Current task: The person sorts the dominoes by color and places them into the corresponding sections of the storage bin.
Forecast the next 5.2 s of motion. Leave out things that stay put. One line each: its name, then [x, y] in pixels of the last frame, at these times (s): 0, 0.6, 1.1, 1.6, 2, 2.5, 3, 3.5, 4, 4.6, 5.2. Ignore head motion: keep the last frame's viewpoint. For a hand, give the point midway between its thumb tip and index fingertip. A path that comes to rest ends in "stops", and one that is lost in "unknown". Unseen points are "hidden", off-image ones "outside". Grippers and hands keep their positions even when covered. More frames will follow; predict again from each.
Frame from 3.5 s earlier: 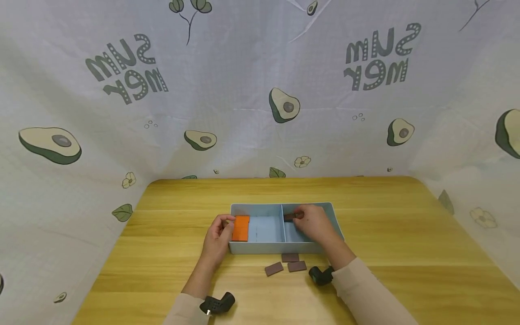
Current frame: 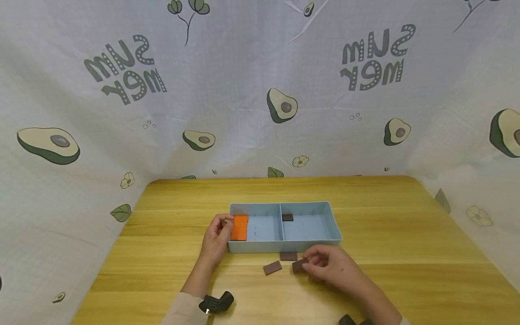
brown domino: [300, 265] [299, 214] [290, 219] [289, 223] stops
brown domino: [272, 267] [272, 267] [272, 267] [272, 267] [272, 267] [272, 267] [272, 267] [272, 267] [272, 267] [273, 270] [286, 248]
right hand: [313, 266] [313, 217] [301, 221] [303, 225] [302, 225] [303, 224] [308, 209] [287, 263] [284, 273] [285, 277] [298, 251]

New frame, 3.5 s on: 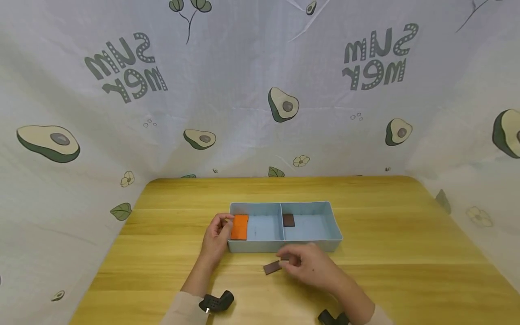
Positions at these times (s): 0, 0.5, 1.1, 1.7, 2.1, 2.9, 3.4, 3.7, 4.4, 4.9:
brown domino: [272, 267] [272, 267] [273, 270] [286, 248] [296, 216] [290, 230] stops
right hand: [288, 263] [284, 274] [285, 277] [299, 251] [310, 219] [303, 233] [305, 231] [304, 230] [305, 214] [298, 262]

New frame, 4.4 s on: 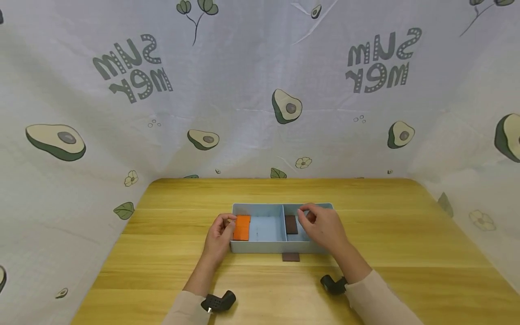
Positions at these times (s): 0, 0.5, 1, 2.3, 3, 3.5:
brown domino: [291, 257] [291, 257] [286, 269] [296, 253] [294, 232] [292, 236]
right hand: [308, 216] [301, 263] [301, 276] [309, 256] [307, 234] [306, 238]

